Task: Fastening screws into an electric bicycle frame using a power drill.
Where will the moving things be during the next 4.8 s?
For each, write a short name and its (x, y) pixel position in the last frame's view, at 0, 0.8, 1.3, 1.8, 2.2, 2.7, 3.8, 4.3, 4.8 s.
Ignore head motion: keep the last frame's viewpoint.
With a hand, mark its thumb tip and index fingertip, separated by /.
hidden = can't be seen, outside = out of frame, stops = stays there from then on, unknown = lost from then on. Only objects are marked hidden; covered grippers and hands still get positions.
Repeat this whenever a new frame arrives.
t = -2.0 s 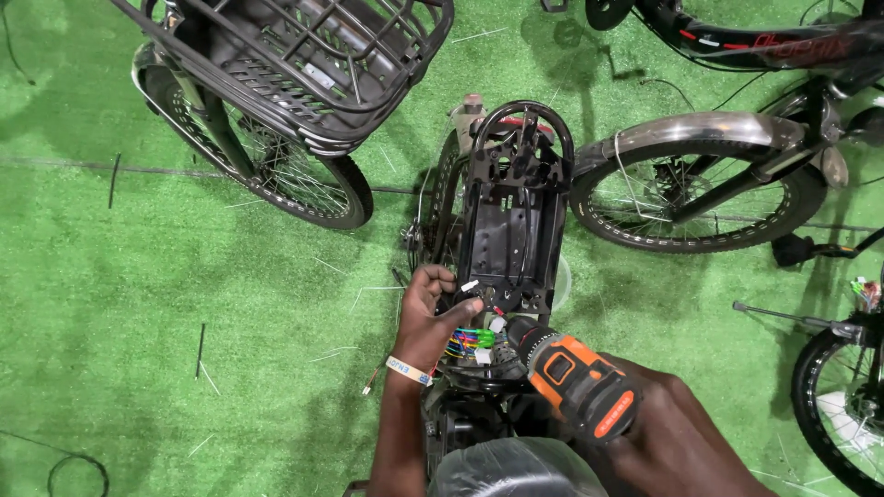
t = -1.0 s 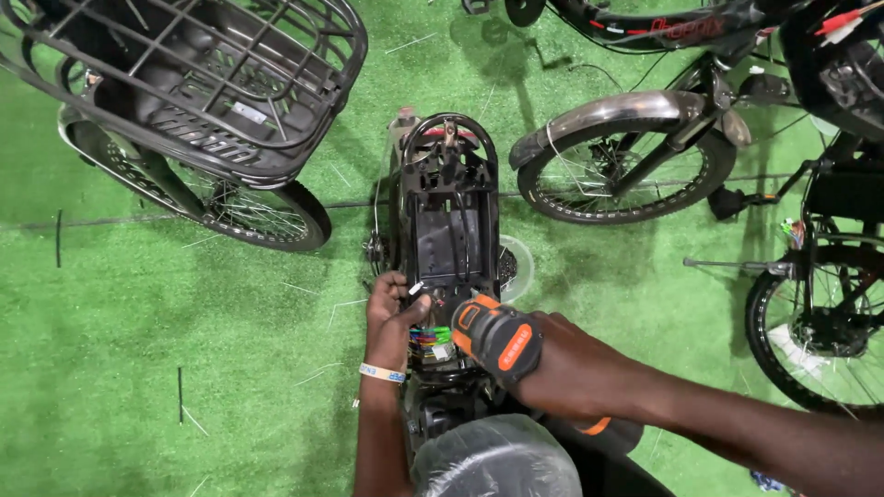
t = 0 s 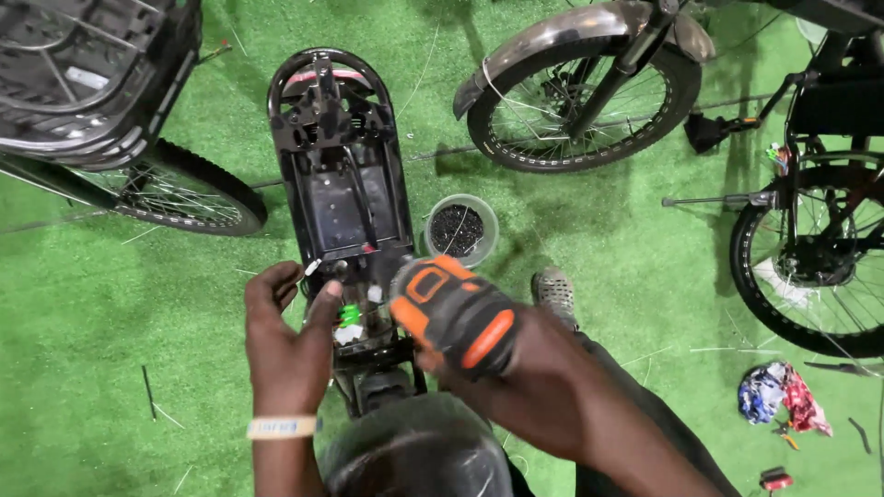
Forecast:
orange and black cordless drill: (445, 306) (523, 218) (527, 225) stops
small dark screw: hidden hidden hidden hidden hidden (510, 224) (515, 222) (521, 240) (425, 274)
left hand: (337, 289)/(297, 268) (472, 235)/(469, 229) (474, 234)/(473, 230) (480, 234)/(482, 232) (488, 230)/(487, 228) (497, 228)/(491, 223) (499, 222)/(499, 223) (512, 241)/(504, 232) (406, 335)/(406, 336)
right hand: (427, 362)/(400, 312) (537, 231)/(541, 218) (534, 240)/(541, 222) (520, 221)/(523, 216) (511, 225)/(515, 226) (511, 222)/(510, 225) (517, 219)/(515, 216) (533, 239)/(525, 231) (431, 271)/(425, 259)

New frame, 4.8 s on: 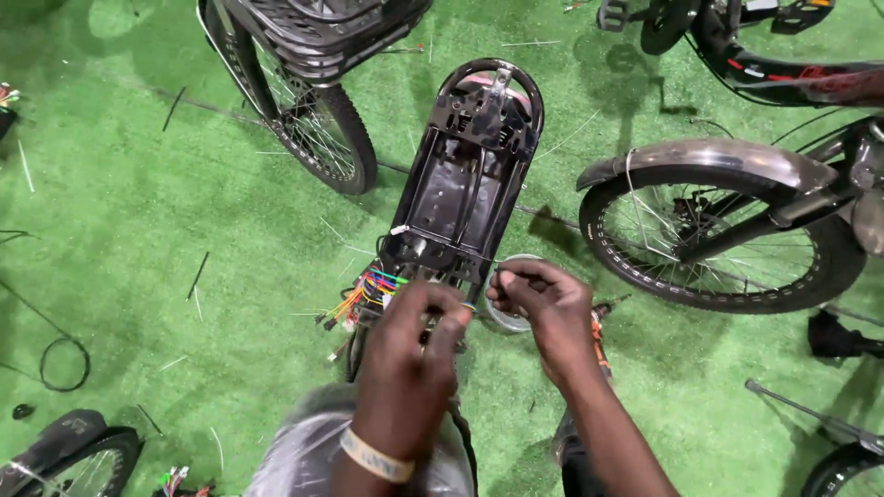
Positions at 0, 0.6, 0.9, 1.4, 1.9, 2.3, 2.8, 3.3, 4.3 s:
small dark screw: (495, 280) (477, 257) (497, 263) (508, 259) (490, 256) (475, 253) (469, 252) hidden hidden
left hand: (457, 311)/(456, 314) (435, 233)/(435, 236) (381, 187)/(378, 189) (416, 106)/(419, 111) (422, 182)/(430, 184) (402, 167)/(410, 181) stops
right hand: (502, 280)/(501, 267) (481, 260)/(485, 249) (508, 266)/(503, 259) (523, 257)/(518, 254) (508, 263)/(503, 257) (488, 262)/(484, 256) (482, 261)/(478, 254) (479, 255)/(476, 253) (463, 246)/(463, 251)

